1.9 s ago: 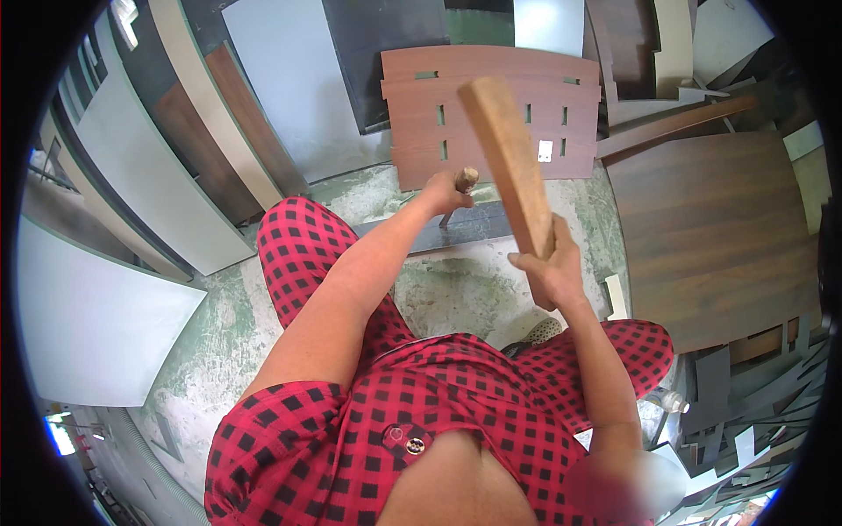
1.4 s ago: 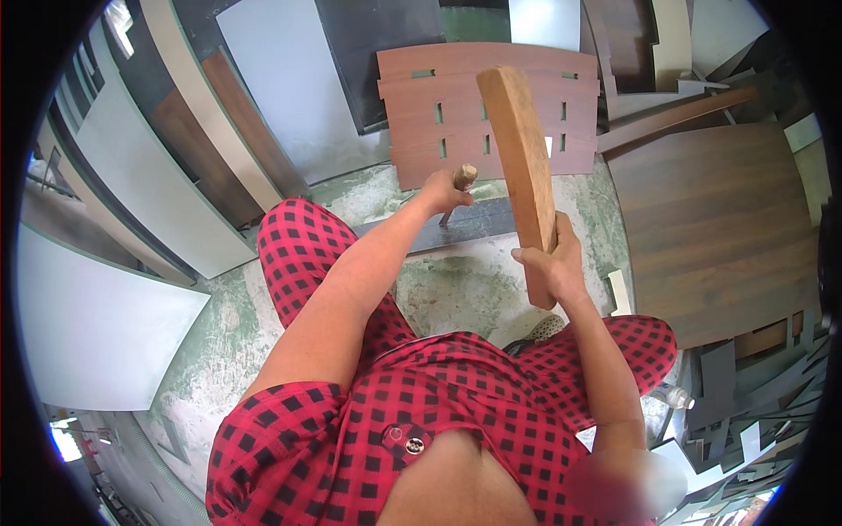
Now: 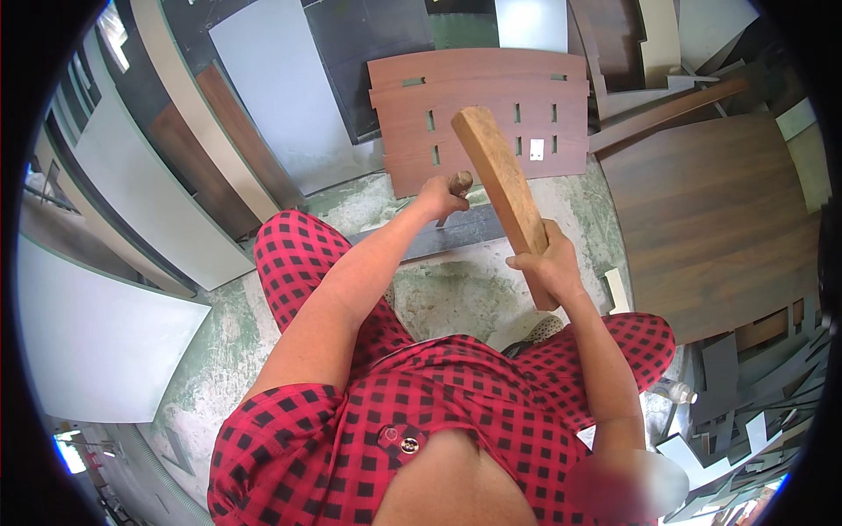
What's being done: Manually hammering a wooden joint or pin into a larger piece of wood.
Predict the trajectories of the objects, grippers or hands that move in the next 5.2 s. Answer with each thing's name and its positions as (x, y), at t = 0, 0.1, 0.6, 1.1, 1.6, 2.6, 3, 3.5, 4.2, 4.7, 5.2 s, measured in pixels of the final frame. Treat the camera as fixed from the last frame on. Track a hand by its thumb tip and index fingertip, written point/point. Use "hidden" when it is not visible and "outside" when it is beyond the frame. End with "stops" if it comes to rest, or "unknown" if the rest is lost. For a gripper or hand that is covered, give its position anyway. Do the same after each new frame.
long wooden block: (509, 197) (513, 200) (509, 190) (495, 192) (560, 193) (631, 217) (631, 218) (628, 216) (624, 218) (624, 219) (630, 208)
right hand: (514, 261)/(533, 230) (517, 262)/(537, 231) (513, 264)/(536, 225) (504, 267)/(527, 227) (548, 228)/(549, 224) (625, 226)/(613, 228) (625, 228)/(612, 231) (622, 227)/(608, 228) (619, 230)/(606, 231) (620, 230)/(605, 231) (625, 231)/(611, 225)

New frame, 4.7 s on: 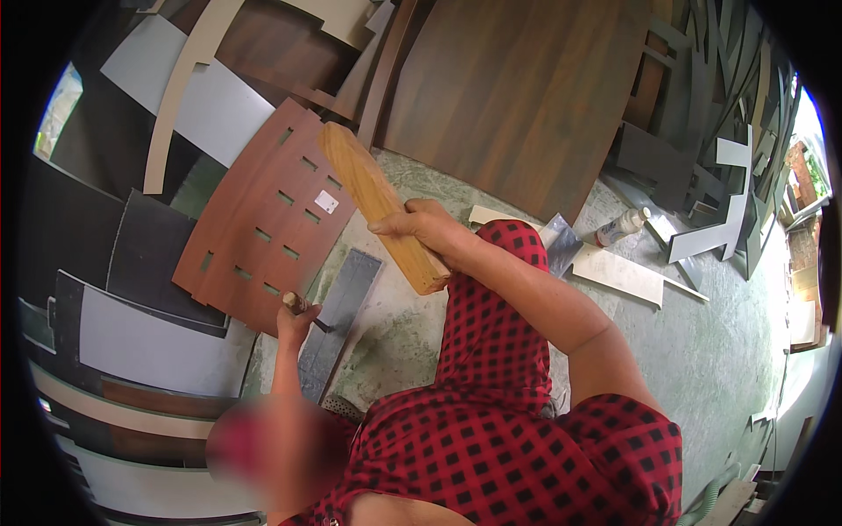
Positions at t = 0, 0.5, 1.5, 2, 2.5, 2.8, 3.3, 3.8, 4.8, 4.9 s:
long wooden block: (380, 208) (375, 196) (402, 153) (399, 164) (304, 233) (301, 296) (303, 279) (311, 297) (316, 298) (313, 292)
wood-handled chisel: (308, 314) (306, 316) (315, 285) (322, 288) (312, 309) stops
left hand: (316, 307)/(306, 310) (317, 310)/(307, 312) (330, 290)/(319, 285) (334, 297)/(324, 285) (323, 305)/(313, 297) (325, 310)/(315, 304) stops
right hand: (375, 228)/(386, 228) (381, 223)/(384, 219) (418, 172)/(411, 177) (415, 182)/(414, 187) (348, 291)/(338, 240) (342, 338)/(334, 290) (344, 337)/(336, 287) (345, 339)/(344, 306) (354, 340)/(347, 295) (350, 339)/(345, 294)

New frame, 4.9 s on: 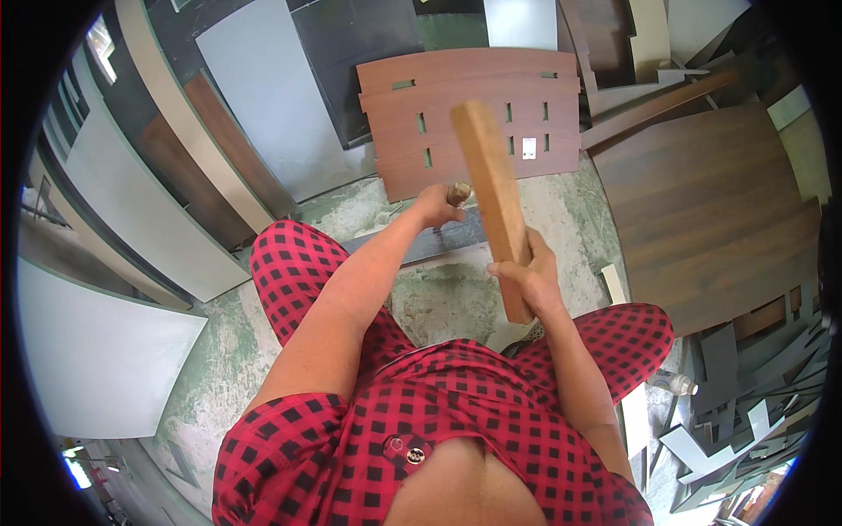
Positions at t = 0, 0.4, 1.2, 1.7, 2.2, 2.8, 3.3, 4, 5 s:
long wooden block: (499, 205) (484, 219) (486, 222) (486, 222) (509, 217) (492, 219) (485, 223) (519, 191) (485, 220)
left hand: (461, 218)/(454, 210) (461, 217)/(455, 207) (467, 215)/(458, 205) (460, 215)/(454, 206) (458, 217)/(452, 206) (461, 217)/(458, 206) (464, 215)/(455, 207) (456, 215)/(450, 206) (469, 209)/(464, 189)
right hand: (493, 270)/(514, 231) (487, 276)/(503, 247) (491, 285)/(514, 250) (490, 279)/(507, 251) (501, 265)/(514, 249) (489, 278)/(509, 242) (491, 280)/(508, 244) (505, 263)/(528, 227) (486, 282)/(508, 245)

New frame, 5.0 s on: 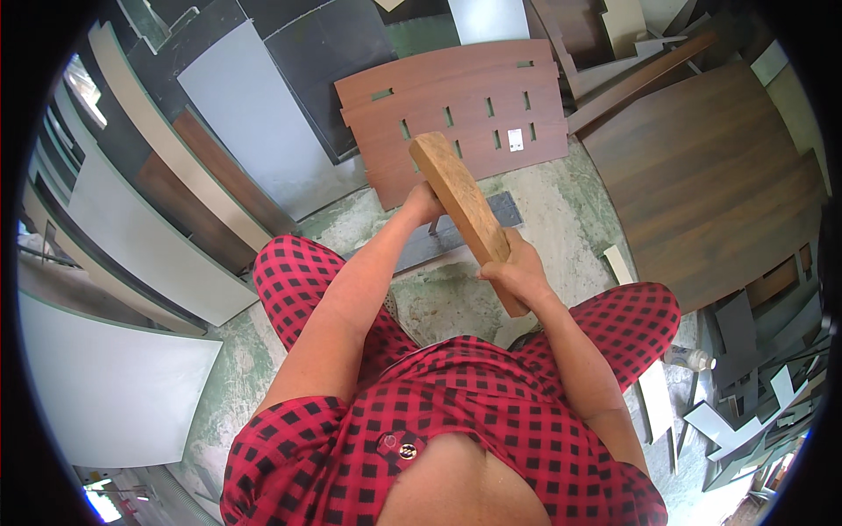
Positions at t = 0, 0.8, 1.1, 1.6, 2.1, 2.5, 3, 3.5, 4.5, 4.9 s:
long wooden block: (471, 214) (480, 198) (481, 189) (465, 217) (469, 215) (470, 216) (469, 215) (501, 232) (481, 210) (466, 211)
left hand: (459, 206)/(452, 187) (447, 211)/(441, 203) (446, 210)/(440, 203) (452, 212)/(446, 196) (450, 212)/(443, 197) (448, 212)/(442, 204) (451, 208)/(444, 195) (446, 210)/(436, 202) (448, 217)/(443, 208) (454, 212)/(447, 201)
right hand: (480, 276)/(499, 237) (483, 265)/(503, 223) (481, 262)/(506, 218) (474, 280)/(498, 235) (477, 277)/(500, 234) (479, 275)/(500, 232) (480, 276)/(500, 234) (495, 268)/(521, 245) (487, 264)/(508, 220) (484, 273)/(501, 223)

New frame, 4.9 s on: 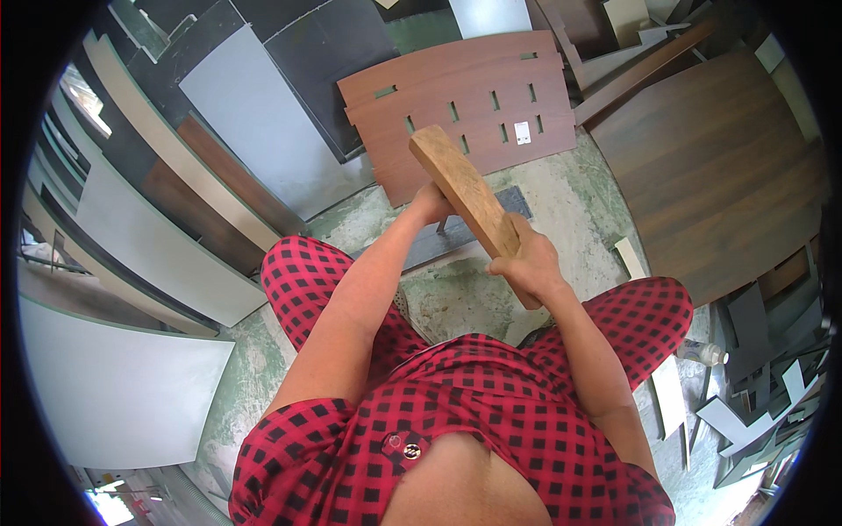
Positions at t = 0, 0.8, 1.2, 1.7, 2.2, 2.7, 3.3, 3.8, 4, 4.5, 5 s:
long wooden block: (476, 206) (489, 200) (475, 209) (481, 207) (509, 233) (479, 282) (485, 278) (482, 235) (487, 232) (563, 106) (534, 162)
wood-handled chisel: (443, 218) (443, 204) (442, 218) (445, 217) (447, 203) (439, 210) (429, 196) (431, 197) (442, 198) (445, 204) (451, 204)
left hand: (465, 207)/(458, 196) (456, 209)/(449, 202) (464, 206)/(461, 192) (462, 208)/(458, 194) (458, 208)/(450, 202) (450, 215)/(437, 210) (442, 203)/(435, 188) (446, 201)/(439, 188) (451, 203)/(443, 191) (456, 210)/(451, 198) (461, 211)/(454, 202)
right hand: (495, 268)/(512, 218) (497, 260)/(520, 214) (492, 270)/(511, 215) (492, 265)/(511, 214) (516, 241)/(536, 217) (483, 276)/(504, 268) (502, 308)/(508, 290) (489, 272)/(510, 240) (495, 273)/(513, 241) (549, 205)/(555, 160) (529, 246)/(537, 208)

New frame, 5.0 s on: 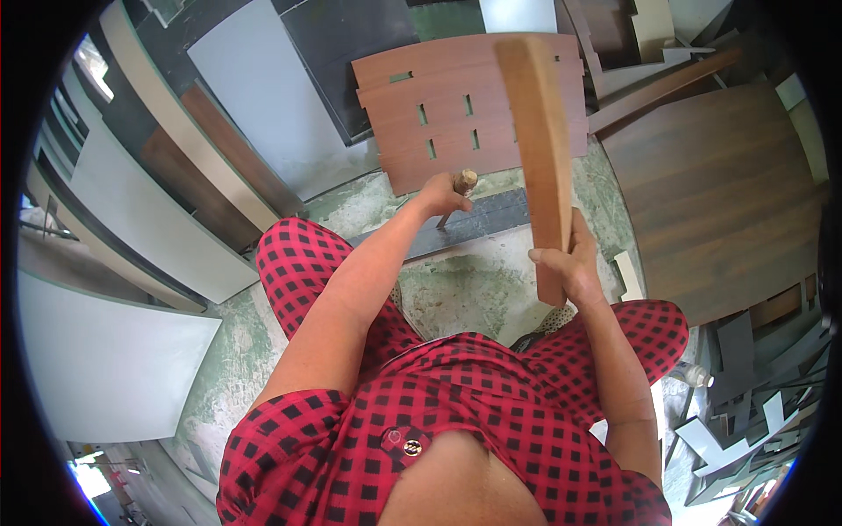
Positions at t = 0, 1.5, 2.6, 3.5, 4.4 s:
long wooden block: (547, 168) (493, 205) (500, 186) (483, 174) (495, 173)
right hand: (533, 252)/(544, 214) (505, 266)/(524, 237) (506, 255)/(524, 233) (501, 257)/(521, 221) (505, 251)/(523, 222)

